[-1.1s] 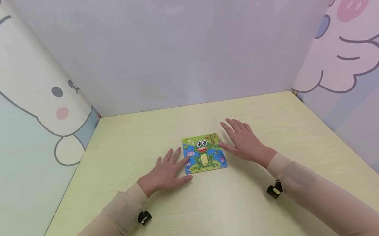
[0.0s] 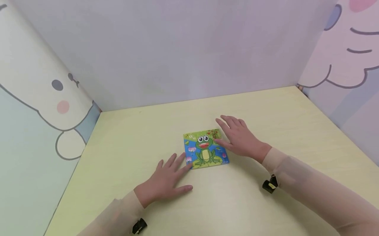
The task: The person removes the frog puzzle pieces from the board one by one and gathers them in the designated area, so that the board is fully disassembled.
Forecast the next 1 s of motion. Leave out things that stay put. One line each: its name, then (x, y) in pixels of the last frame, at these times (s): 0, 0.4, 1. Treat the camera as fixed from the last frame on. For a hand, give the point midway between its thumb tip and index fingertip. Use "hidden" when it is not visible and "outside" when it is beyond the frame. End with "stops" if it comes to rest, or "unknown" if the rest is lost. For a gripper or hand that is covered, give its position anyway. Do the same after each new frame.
right hand: (217, 131) (209, 134) (198, 139)

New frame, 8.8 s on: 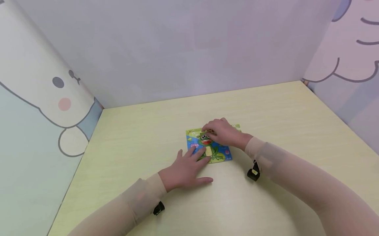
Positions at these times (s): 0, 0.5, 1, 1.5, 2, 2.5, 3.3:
frog eyes puzzle piece: (205, 134) (206, 134) (215, 132) (248, 125) (255, 125) stops
right hand: (204, 135) (204, 136) (215, 130) (248, 121) (256, 120) (242, 120) (214, 138)

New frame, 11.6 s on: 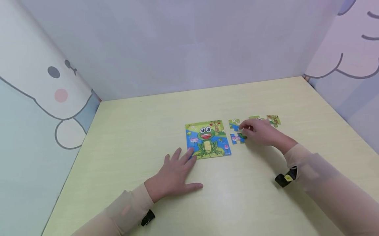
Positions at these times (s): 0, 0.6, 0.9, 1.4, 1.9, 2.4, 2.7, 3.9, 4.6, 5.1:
right hand: (243, 130) (225, 130) (213, 136) (206, 136) (205, 137) (205, 137) (205, 136) (205, 135) (207, 140) (211, 142)

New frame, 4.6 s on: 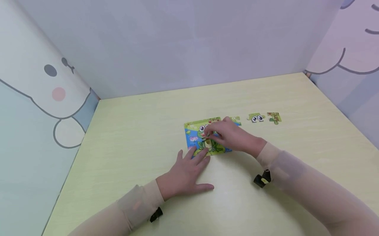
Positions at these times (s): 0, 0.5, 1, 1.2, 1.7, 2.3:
frog mouth puzzle piece: (208, 136) (210, 137) (226, 128) (240, 124) (265, 132) (263, 133)
right hand: (207, 139) (210, 140) (227, 125) (243, 119) (265, 124) (256, 120)

